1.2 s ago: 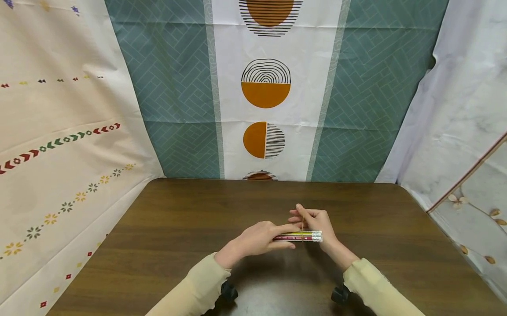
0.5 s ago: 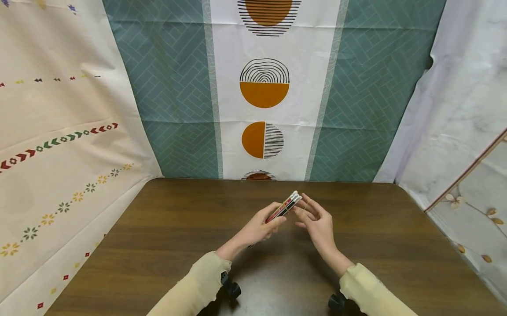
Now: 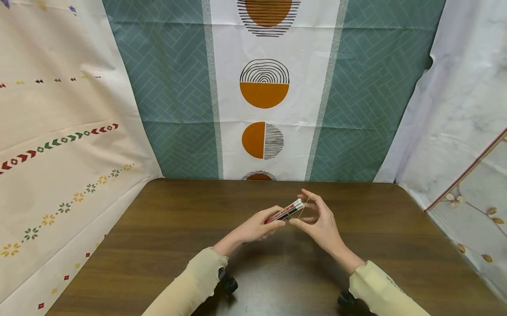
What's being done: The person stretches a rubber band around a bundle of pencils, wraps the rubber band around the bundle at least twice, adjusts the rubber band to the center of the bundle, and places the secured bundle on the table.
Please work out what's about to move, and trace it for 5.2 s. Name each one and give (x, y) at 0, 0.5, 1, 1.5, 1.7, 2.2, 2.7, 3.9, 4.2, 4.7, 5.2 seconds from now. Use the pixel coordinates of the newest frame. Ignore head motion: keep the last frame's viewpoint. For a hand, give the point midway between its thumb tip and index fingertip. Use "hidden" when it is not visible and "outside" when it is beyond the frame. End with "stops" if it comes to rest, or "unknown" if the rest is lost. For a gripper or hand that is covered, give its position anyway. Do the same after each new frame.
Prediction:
bundle of pencils: (277, 217) (278, 218) (279, 223) (279, 224) (280, 224) (278, 225) (281, 224) (281, 223) (281, 225) (284, 227) (285, 227)
yellow rubber band: (303, 209) (298, 213) (299, 218) (299, 220) (300, 220) (301, 223) (301, 223) (295, 223) (292, 225) stops
left hand: (285, 221) (284, 225) (285, 231) (283, 232) (282, 233) (274, 238) (271, 234) (269, 232) (271, 236) (274, 234) (277, 233)
right hand: (294, 205) (291, 210) (290, 213) (291, 220) (293, 223) (296, 226) (300, 224) (292, 224) (287, 227) (295, 229) (295, 231)

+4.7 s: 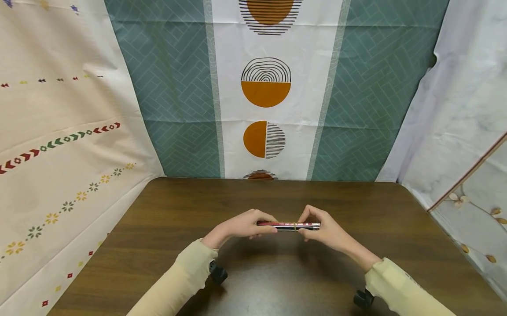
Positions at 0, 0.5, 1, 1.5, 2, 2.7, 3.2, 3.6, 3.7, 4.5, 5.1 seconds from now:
bundle of pencils: (285, 226) (286, 227) (286, 227) (288, 227) (286, 227) (286, 225) (286, 225) (291, 216) (290, 215) (288, 210) (291, 214)
yellow rubber band: (295, 226) (296, 227) (292, 228) (298, 227) (295, 228) (291, 225) (289, 225) (291, 216) (290, 215) (288, 210) (291, 214)
left hand: (276, 233) (279, 233) (280, 234) (279, 229) (280, 230) (279, 227) (279, 227) (267, 217) (263, 216) (260, 208) (262, 211)
right hand: (297, 229) (297, 230) (289, 229) (299, 231) (293, 231) (289, 227) (288, 226) (310, 220) (311, 219) (311, 211) (314, 215)

